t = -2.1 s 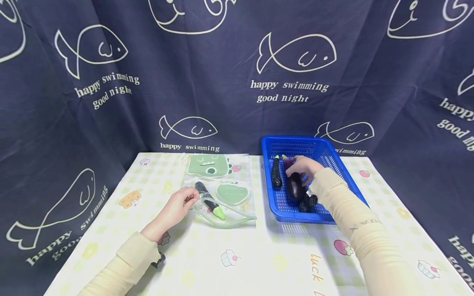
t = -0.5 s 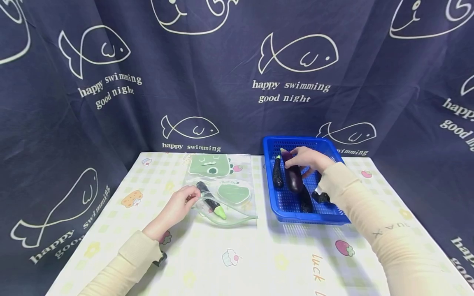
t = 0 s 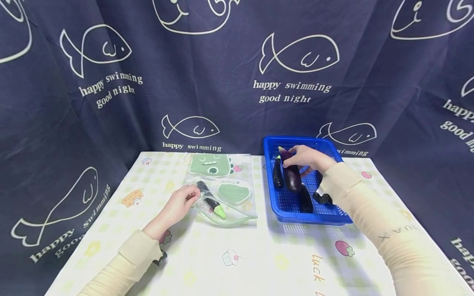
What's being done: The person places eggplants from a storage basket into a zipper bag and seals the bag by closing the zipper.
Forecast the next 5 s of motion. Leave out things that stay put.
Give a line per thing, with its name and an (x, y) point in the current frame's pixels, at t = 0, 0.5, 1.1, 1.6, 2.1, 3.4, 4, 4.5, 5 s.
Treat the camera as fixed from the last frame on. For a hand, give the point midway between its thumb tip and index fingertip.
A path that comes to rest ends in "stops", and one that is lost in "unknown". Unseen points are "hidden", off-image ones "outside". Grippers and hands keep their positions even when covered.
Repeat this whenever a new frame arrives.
large purple eggplant: (291, 173) (290, 172) (286, 174) (282, 177) (276, 181) (264, 194) (257, 203) (252, 209) (248, 217)
right hand: (291, 159) (288, 157) (285, 161) (280, 165) (274, 169) (262, 184) (253, 193) (249, 201) (245, 209)

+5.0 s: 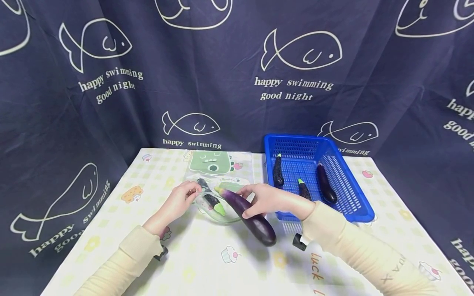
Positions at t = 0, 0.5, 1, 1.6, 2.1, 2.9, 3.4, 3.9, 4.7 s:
large purple eggplant: (248, 215) (244, 220) (240, 222) (232, 222) (232, 223) (228, 225) (228, 226) (228, 226) (225, 222)
right hand: (244, 207) (241, 211) (237, 215) (230, 215) (228, 215) (224, 218) stops

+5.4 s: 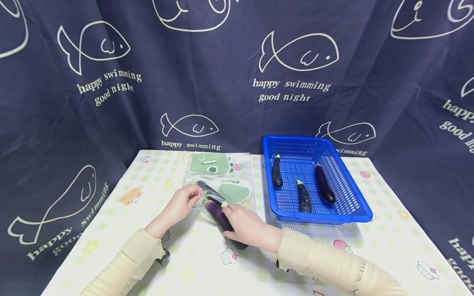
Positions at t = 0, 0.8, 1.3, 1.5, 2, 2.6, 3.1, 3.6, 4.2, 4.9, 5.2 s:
large purple eggplant: (224, 224) (224, 224) (224, 223) (224, 223) (224, 223) (223, 220) (222, 217) (222, 215) (221, 213) stops
right hand: (227, 224) (228, 239) (231, 240) (232, 239) (232, 238) (231, 235) (230, 231) (230, 228) (227, 225) (224, 223) (224, 223)

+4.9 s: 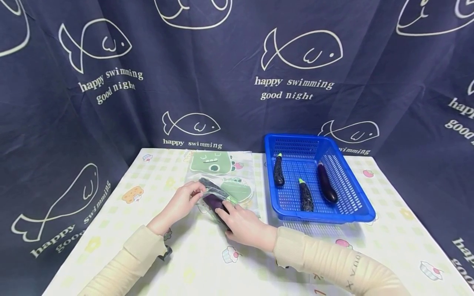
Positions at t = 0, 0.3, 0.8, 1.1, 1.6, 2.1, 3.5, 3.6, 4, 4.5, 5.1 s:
large purple eggplant: (219, 210) (219, 210) (219, 209) (219, 209) (219, 207) (217, 204) (214, 200) stops
right hand: (225, 222) (225, 222) (228, 222) (229, 223) (228, 222) (225, 219) (223, 209) (223, 209) (225, 205) stops

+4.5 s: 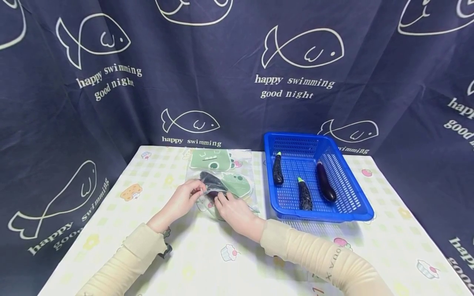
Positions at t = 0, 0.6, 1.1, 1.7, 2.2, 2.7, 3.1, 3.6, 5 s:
right hand: (225, 203) (227, 206) (229, 212) (241, 208) (253, 199) (262, 186) (270, 177) (276, 168) (277, 156)

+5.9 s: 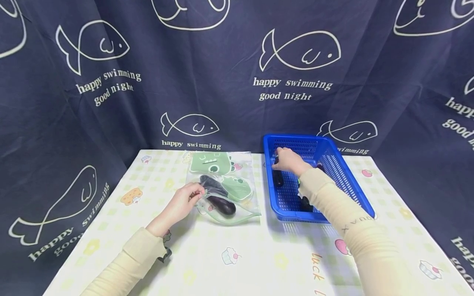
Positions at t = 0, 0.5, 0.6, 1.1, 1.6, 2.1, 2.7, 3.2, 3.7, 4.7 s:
small dark eggplant with green stem: (277, 171) (277, 171) (277, 171) (277, 170) (278, 170) (276, 171) (277, 168) (277, 166) (276, 164) (276, 162)
right hand: (279, 160) (281, 166) (281, 168) (281, 171) (280, 172) (280, 172) (281, 168) (284, 164) (284, 162) (283, 159)

